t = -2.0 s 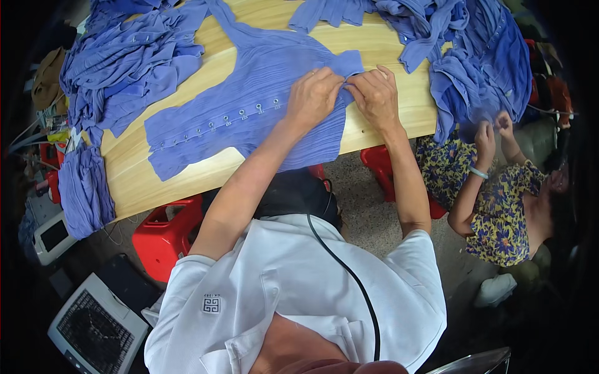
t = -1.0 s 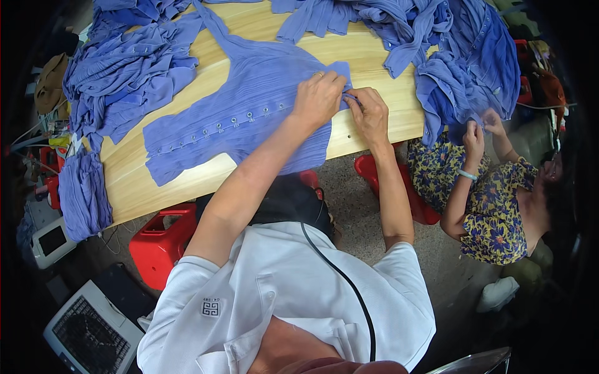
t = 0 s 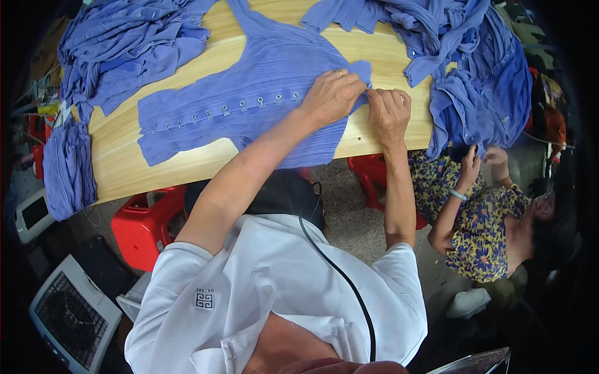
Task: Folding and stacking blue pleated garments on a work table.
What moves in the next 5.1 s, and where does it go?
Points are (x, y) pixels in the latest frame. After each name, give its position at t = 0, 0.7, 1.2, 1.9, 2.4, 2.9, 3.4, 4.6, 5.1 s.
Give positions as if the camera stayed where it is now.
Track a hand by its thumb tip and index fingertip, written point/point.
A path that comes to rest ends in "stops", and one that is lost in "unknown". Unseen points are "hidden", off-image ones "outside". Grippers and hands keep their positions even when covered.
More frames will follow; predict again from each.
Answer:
blue pleated buttoned cardigan: (259, 101) (260, 101) (255, 98) (264, 98) (254, 99) (248, 87) (256, 94) (257, 101) (242, 97)
left hand: (358, 92)/(361, 88) (358, 93)/(358, 89) (345, 117)/(357, 94) (170, 104)/(158, 110) (152, 112)/(144, 113) (132, 100)/(131, 101) (162, 94)/(148, 97) (288, 110)/(293, 75) (279, 104)/(283, 69)
right hand: (368, 94)/(368, 91) (371, 96)/(370, 92) (372, 91)/(375, 88) (366, 64)/(367, 63) (358, 67)/(362, 66) (388, 53)/(388, 50) (365, 74)/(371, 71) (312, 170)/(320, 150) (264, 164)/(263, 147)

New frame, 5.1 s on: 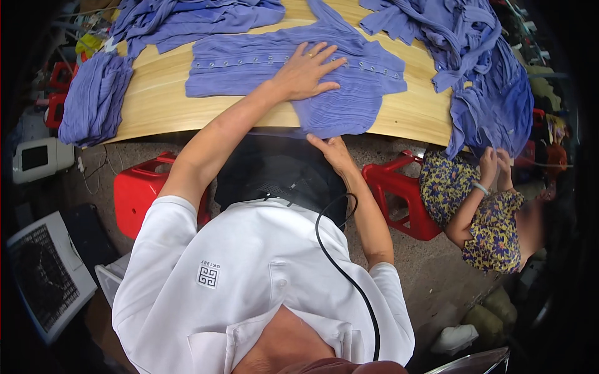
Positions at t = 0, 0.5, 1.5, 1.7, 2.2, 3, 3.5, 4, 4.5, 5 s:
blue pleated buttoned cardigan: (304, 73) (313, 72) (315, 63) (306, 65) (316, 67) (308, 66) (317, 66) (314, 76) (316, 81) (327, 64)
left hand: (336, 86)/(345, 59) (305, 160)/(305, 135) (218, 118)/(214, 109) (196, 83)/(199, 78) (201, 79)/(209, 63) (214, 87)/(218, 83) (208, 85)/(214, 71) (250, 101)/(258, 71) (323, 17)/(324, 11) outside
right hand: (307, 139)/(306, 127) (337, 122)/(329, 125) (317, 148)/(315, 121) (354, 126)/(347, 104) (395, 108)/(397, 84) (393, 96)/(388, 85) (388, 96)/(382, 80) (379, 57)/(384, 56) (379, 56)/(383, 53) (400, 60)/(399, 57)

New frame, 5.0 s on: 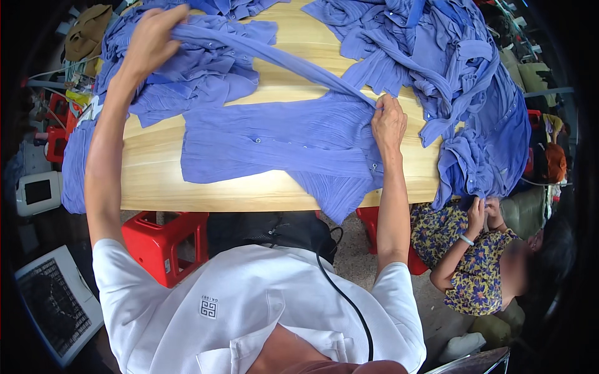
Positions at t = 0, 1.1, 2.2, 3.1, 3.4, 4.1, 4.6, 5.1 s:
left hand: (189, 26)/(181, 21) (116, 137)/(117, 137) (139, 114)/(144, 109) (211, 152)/(208, 140) (213, 132)/(210, 122) (191, 131)/(195, 125) (216, 146)/(214, 134) (223, 133)/(206, 126)
right hand: (382, 108)/(380, 106) (357, 80)/(357, 74) (352, 136)/(356, 129) (358, 135)/(352, 121) (365, 129)/(360, 116) (395, 132)/(390, 135) (394, 150)/(390, 142) (358, 135)/(370, 119)

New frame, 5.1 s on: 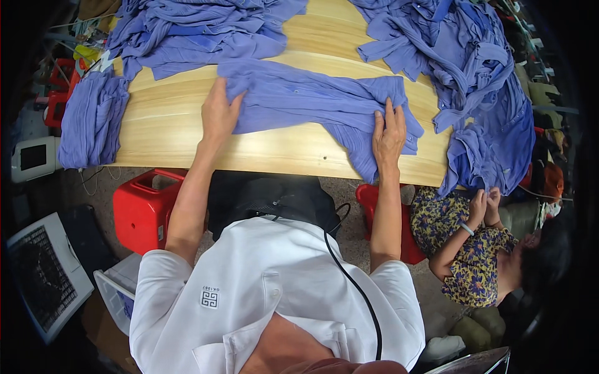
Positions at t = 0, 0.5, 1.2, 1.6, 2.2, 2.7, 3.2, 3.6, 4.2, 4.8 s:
blue pleated buttoned cardigan: (320, 101) (301, 107) (296, 110) (355, 111) (339, 108) (342, 104) (335, 107) (330, 109) (331, 107) (173, 98)
left hand: (242, 92)/(226, 83) (216, 105)/(192, 101) (187, 112)/(187, 104) (344, 101)/(344, 68) (297, 117)/(269, 104) (302, 128)/(287, 121) (303, 135)/(291, 130) (295, 131)/(278, 127) (301, 121)/(304, 106) (176, 106)/(140, 84)
right hand: (378, 113)/(390, 100) (336, 116)/(351, 91) (227, 133)/(241, 91) (387, 99)/(363, 79) (322, 99)/(335, 74) (276, 68)/(283, 64) (278, 83)/(288, 69) (298, 71)/(306, 48) (314, 103)/(325, 78) (196, 55)/(184, 37)

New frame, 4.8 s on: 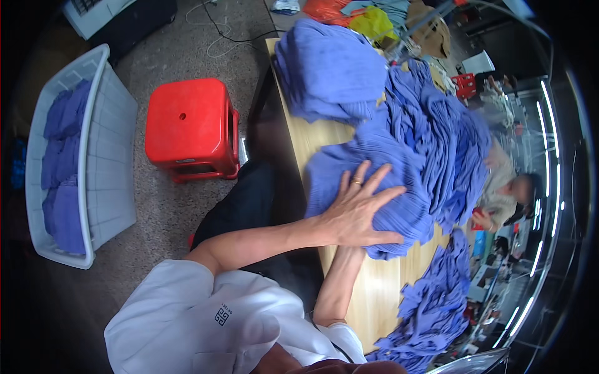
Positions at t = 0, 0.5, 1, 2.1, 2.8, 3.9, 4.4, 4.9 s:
blue pleated buttoned cardigan: (370, 192) (332, 54) (334, 44) (325, 34) (323, 37) (332, 37) (334, 31) (317, 40)
left hand: (396, 244)/(403, 188) (342, 69)/(363, 64) (348, 84)/(360, 79) (320, 112)/(306, 89) (311, 92)/(294, 91) (321, 95)/(328, 72) (364, 111)/(356, 70) (357, 109)/(331, 59)
right hand: (396, 193)/(409, 176) (353, 54)/(357, 36) (337, 19)/(351, 15) (307, 25)/(315, 27) (312, 14)/(310, 22) (326, 30)/(319, 18) (324, 32)/(320, 19) (319, 59)/(318, 41)

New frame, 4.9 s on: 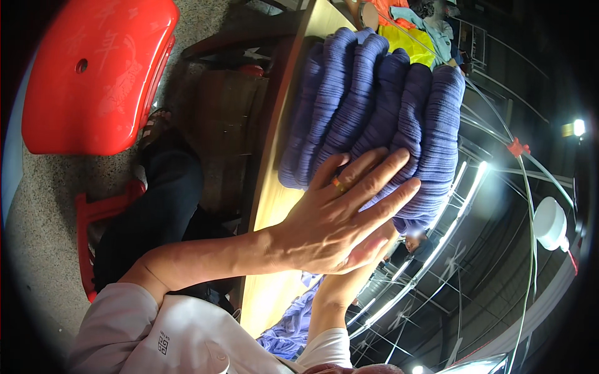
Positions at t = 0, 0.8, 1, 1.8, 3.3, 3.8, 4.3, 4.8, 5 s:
blue pleated buttoned cardigan: (440, 145) (458, 155) (454, 155) (411, 137) stops
blue pleated buttoned cardigan: hidden hidden hidden (370, 255) (347, 273) (291, 305) (288, 339) (305, 363) (312, 366)
left hand: (382, 245)/(424, 190) (381, 230)/(388, 141) (380, 240)/(392, 152) (433, 146)/(452, 114) (349, 241)/(355, 241) (272, 286)/(282, 288) (318, 316)/(318, 306) (325, 331)/(326, 326) (350, 341)/(344, 329)
right hand: (421, 195)/(439, 148) (456, 133)/(462, 103) (450, 121)/(443, 93) (424, 140)/(452, 147) (279, 298)/(290, 298) (255, 326)/(259, 324) (281, 360)/(286, 355) outside/(313, 368) (317, 370)/(319, 363)

